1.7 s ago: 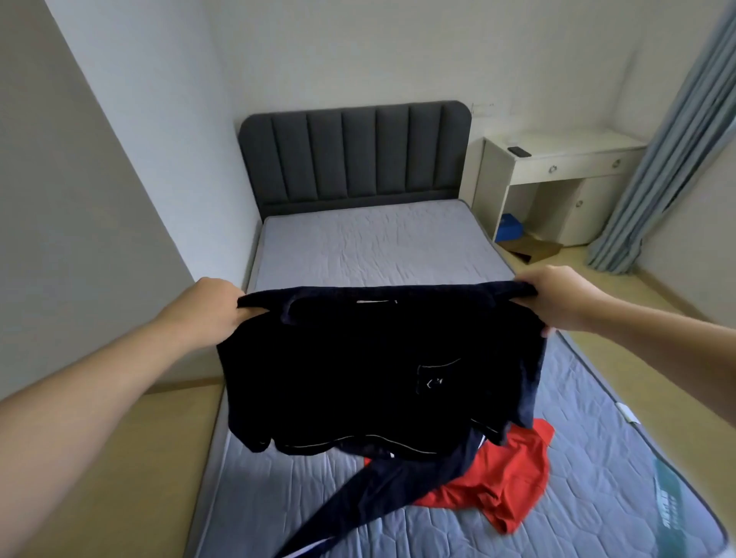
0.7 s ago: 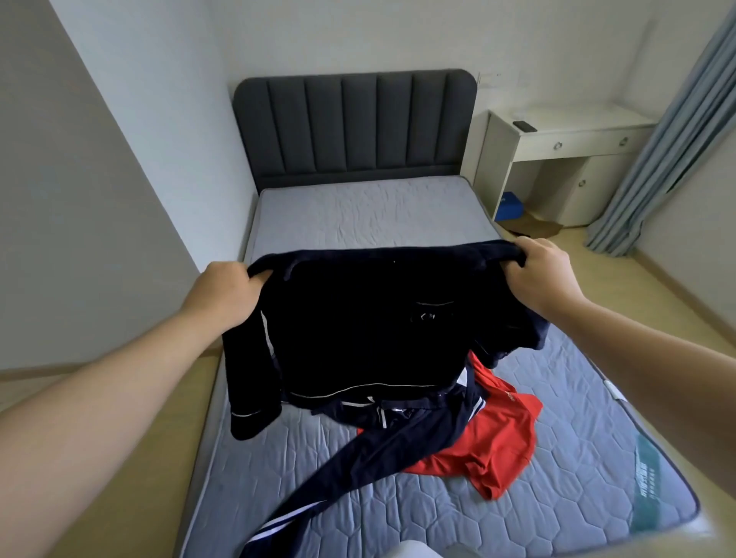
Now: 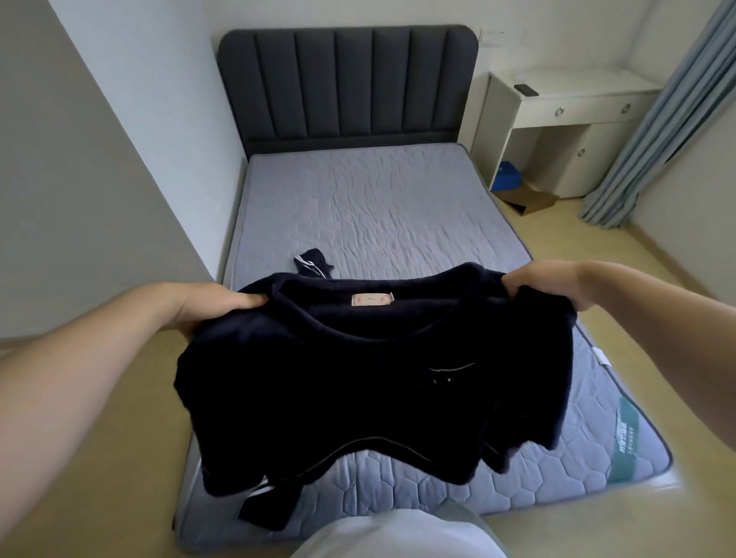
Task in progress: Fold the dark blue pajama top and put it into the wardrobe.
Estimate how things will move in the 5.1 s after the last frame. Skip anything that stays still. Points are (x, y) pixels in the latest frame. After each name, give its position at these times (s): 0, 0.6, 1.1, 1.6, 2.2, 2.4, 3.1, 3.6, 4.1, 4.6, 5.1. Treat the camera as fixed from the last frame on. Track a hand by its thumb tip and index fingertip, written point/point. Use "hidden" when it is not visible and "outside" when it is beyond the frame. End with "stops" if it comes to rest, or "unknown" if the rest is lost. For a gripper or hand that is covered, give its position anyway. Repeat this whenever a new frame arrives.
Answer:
dark blue pajama top: (374, 374) (377, 409) (372, 413) (378, 413) (403, 399) (411, 391) (402, 407) (375, 401) (368, 402) (364, 403) (359, 408)
left hand: (269, 297)/(253, 327) (304, 340)/(281, 361) (308, 355)/(292, 371) (356, 373)/(355, 356) (441, 375)/(434, 364) (454, 359)/(443, 354) (403, 370)/(397, 372) (402, 418)/(400, 417) (388, 427)/(377, 432) (387, 418)/(371, 438) (371, 429)/(354, 443)
right hand: (511, 302)/(519, 313) (436, 319)/(450, 325) (418, 339)/(428, 342) (432, 349)/(440, 348) (464, 374)/(468, 378) (468, 360)/(477, 360) (458, 397)/(454, 391) (426, 412)/(430, 416) (403, 431)/(408, 433) (385, 419)/(387, 437) (378, 440)/(381, 448)

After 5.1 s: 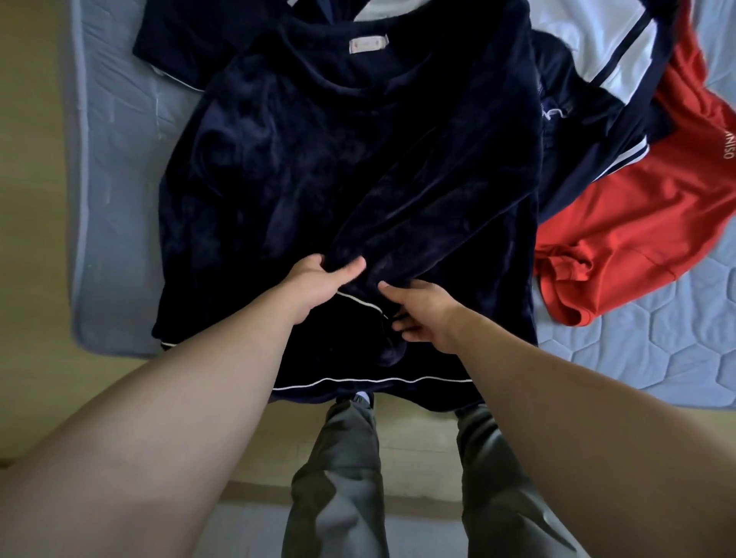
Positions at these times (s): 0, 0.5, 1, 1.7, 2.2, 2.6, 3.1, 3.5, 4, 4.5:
dark blue pajama top: (351, 207) (351, 209) (358, 209) (430, 201) (450, 189) (447, 188) (393, 188) (370, 208) (361, 210) (341, 208)
left hand: (367, 256)/(338, 263) (346, 269)/(337, 276) (314, 321)/(302, 307) (528, 29)/(514, 54) outside/(529, 8) (554, 3)/outside (388, 203)/(381, 203) (364, 241)/(341, 233) (235, 242)/(230, 249) (181, 296)/(166, 300)
right hand: (377, 280)/(383, 289) (363, 301)/(364, 311) (366, 344)/(375, 338) (548, 140)/(522, 148) (539, 140)/(513, 144) (564, 135)/(533, 134) (480, 206)/(478, 197) (449, 228)/(484, 237) (349, 289)/(353, 276) (230, 313)/(228, 287)

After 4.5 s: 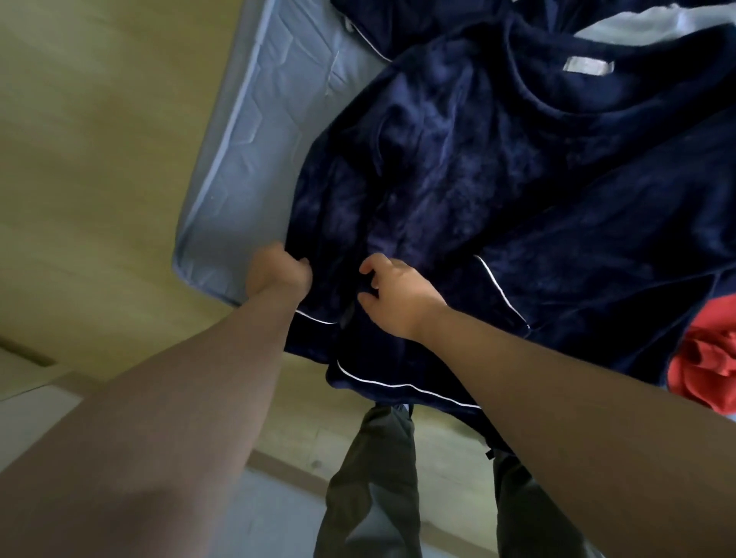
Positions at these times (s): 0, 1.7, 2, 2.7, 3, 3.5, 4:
dark blue pajama top: (506, 224) (583, 221) (556, 225) (547, 224) (544, 215) (549, 215) (556, 222)
right hand: (361, 295)/(362, 266) (564, 239)/(518, 283) (572, 319)/(544, 295) (513, 205)/(524, 220) (507, 235)/(512, 227) (504, 261)/(510, 262) (529, 310)/(527, 299)

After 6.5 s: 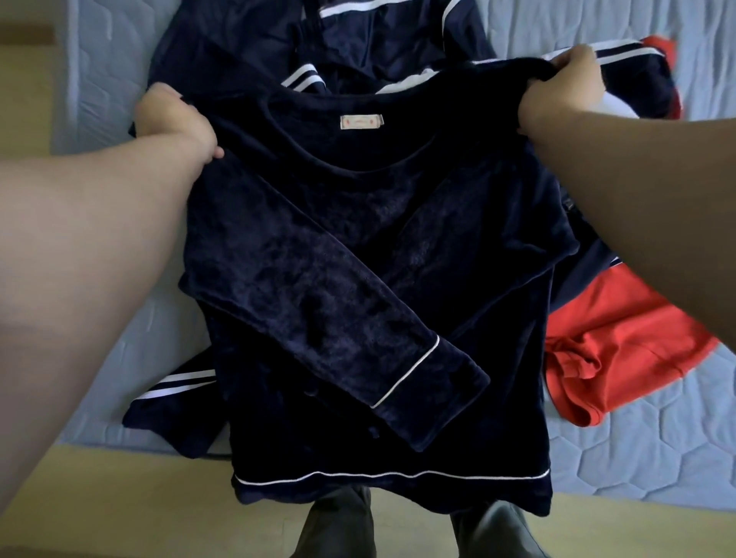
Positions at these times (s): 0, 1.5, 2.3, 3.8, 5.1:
dark blue pajama top: (379, 288) (384, 406) (389, 408) (404, 301) (269, 303)
left hand: (176, 104)/(185, 101) (224, 532)/(223, 513) (271, 370)/(277, 317) (388, 365)/(375, 287) (200, 250)/(227, 257)
right hand: (552, 80)/(554, 67) (521, 511)/(533, 500) (523, 360)/(510, 301) (508, 318)/(523, 288) (230, 271)/(244, 222)

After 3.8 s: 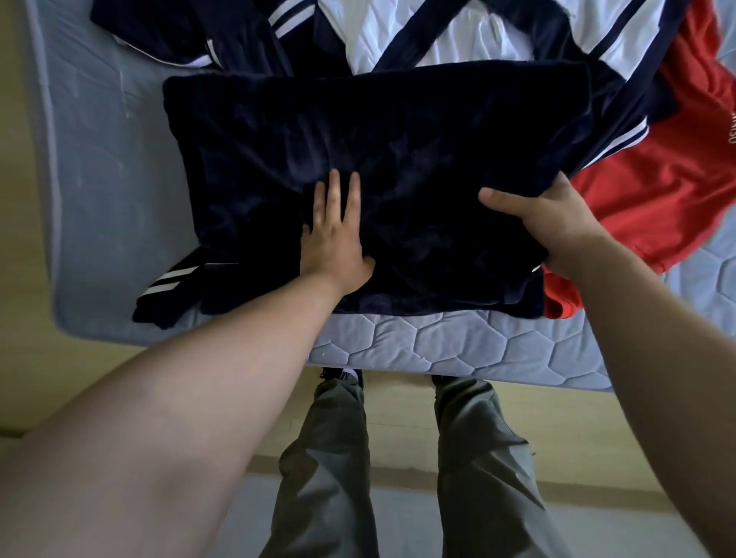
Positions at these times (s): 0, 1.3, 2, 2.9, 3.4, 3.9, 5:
dark blue pajama top: (379, 190) (243, 190) (263, 194) outside hidden hidden hidden
left hand: (368, 261)/(352, 178) (167, 128)/(205, 152) (223, 192)/(200, 189) unknown
right hand: (478, 196)/(501, 170) (198, 150)/(208, 98) (243, 119)/(260, 75) unknown

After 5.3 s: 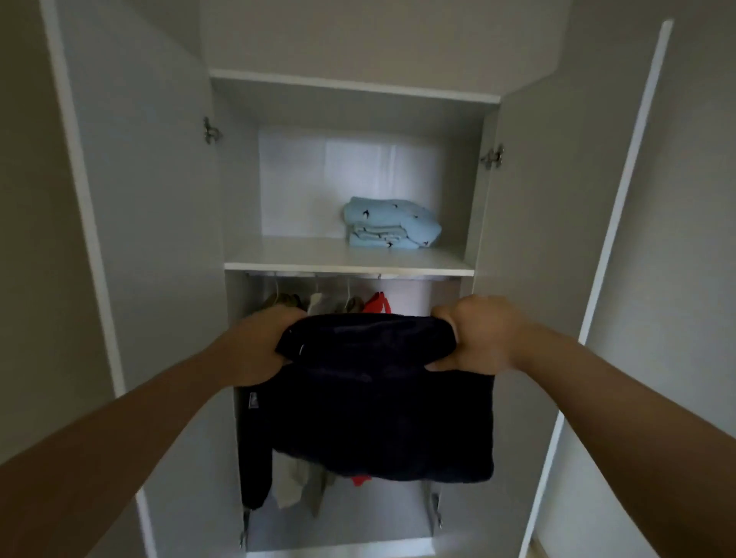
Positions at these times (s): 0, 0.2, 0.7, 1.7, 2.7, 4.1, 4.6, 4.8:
dark blue pajama top: (379, 397) (373, 304) (354, 258) (297, 200) (297, 224) (301, 237) (302, 235) (305, 229)
left hand: (296, 352)/(310, 342) (301, 269)/(318, 255) (302, 210)/(319, 211) (260, 211)/(262, 199) (279, 240)/(276, 216) (295, 222)/(281, 224) (293, 224)/(278, 222) (290, 222)/(285, 221)
right hand: (425, 369)/(439, 340) (409, 286)/(422, 265) (389, 224)/(387, 218) (326, 223)/(318, 205) (317, 239)/(314, 216) (305, 217)/(316, 212) (311, 226)/(319, 220) (323, 234)/(327, 232)

